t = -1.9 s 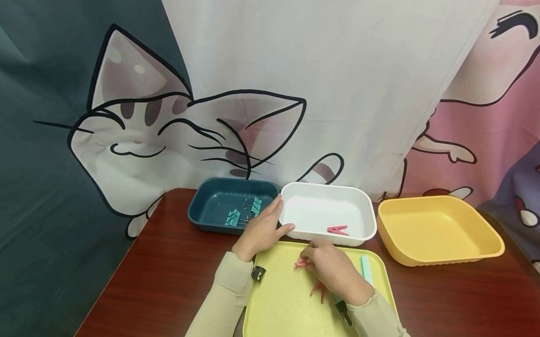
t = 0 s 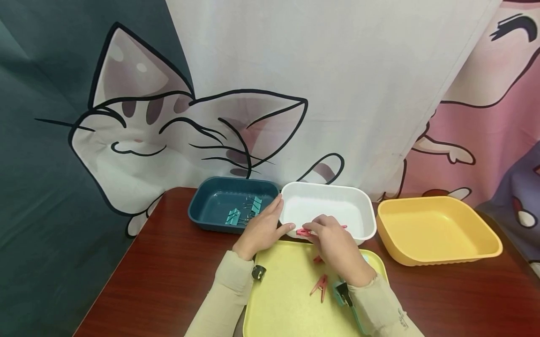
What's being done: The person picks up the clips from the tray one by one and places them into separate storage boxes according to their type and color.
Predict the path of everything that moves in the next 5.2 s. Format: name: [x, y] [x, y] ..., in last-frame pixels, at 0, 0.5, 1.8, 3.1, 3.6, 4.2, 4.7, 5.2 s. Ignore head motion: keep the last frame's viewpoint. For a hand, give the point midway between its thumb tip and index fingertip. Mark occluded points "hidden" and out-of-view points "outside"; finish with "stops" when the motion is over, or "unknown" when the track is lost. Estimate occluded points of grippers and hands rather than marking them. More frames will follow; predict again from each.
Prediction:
pink clothespin: [305, 232] [305, 226] [302, 217] [301, 222] stops
right hand: [307, 234] [307, 228] [303, 218] [300, 225] [302, 226] [301, 225] [303, 220] [307, 217]

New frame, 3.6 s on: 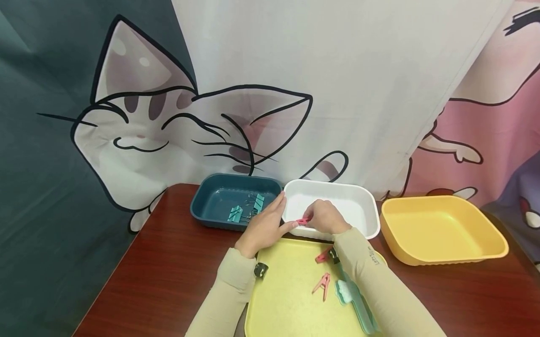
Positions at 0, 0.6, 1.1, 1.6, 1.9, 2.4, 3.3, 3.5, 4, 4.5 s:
right hand: [304, 225] [303, 223] [306, 218] [310, 215] [312, 217] [316, 223] [324, 237] [324, 241] [324, 249] [325, 257]

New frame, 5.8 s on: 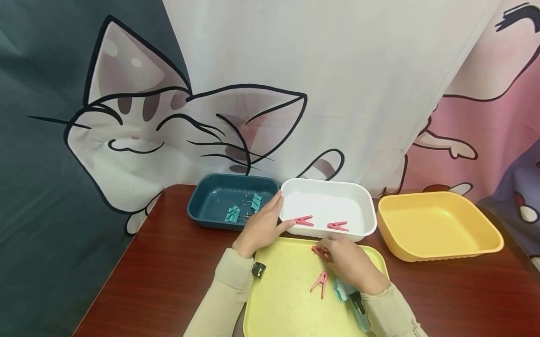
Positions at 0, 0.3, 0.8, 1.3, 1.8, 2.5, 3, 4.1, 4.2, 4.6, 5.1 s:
pink clothespin: [321, 251] [320, 250] [319, 252] [320, 252] [320, 253] [319, 251] [318, 248] [319, 240] [319, 239] [320, 235] [323, 229]
right hand: [320, 255] [321, 255] [320, 257] [321, 258] [322, 257] [318, 255] [317, 252] [318, 244] [320, 243] [323, 238] [326, 231]

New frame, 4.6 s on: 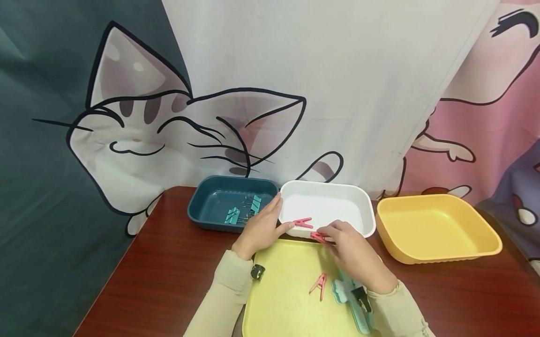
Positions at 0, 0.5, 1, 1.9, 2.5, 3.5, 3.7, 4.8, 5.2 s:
pink clothespin: [319, 237] [322, 230] [327, 222] [331, 212] [330, 209] [332, 210] stops
right hand: [321, 240] [324, 233] [328, 224] [333, 214] [332, 211] [336, 211] stops

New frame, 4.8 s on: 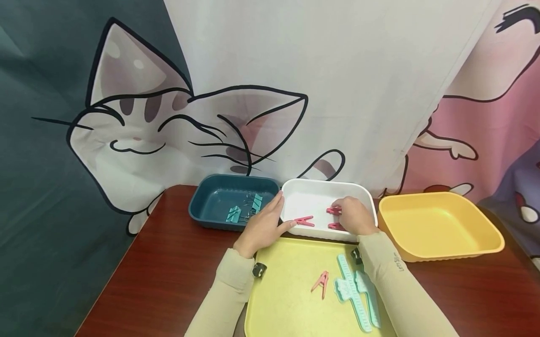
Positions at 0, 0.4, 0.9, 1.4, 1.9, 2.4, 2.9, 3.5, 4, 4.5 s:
right hand: [337, 213] [338, 210] [337, 206] [336, 208] [332, 217] [330, 230] [325, 247] [319, 271] [318, 284] [315, 292]

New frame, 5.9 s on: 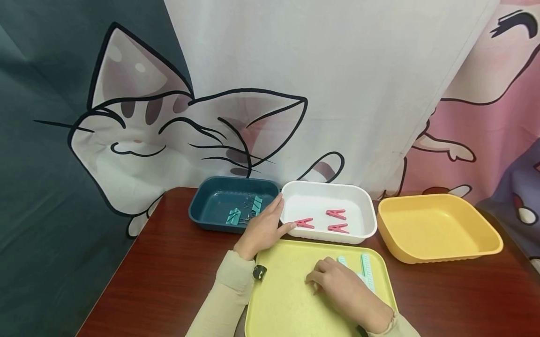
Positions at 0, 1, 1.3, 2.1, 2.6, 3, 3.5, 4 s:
pink clothespin: [318, 287] [319, 268] [319, 261] [318, 244] [316, 234] [314, 227] [313, 221] [312, 217]
right hand: [311, 286] [313, 266] [314, 257] [316, 241] [315, 232] [313, 226] [312, 219] [311, 214]

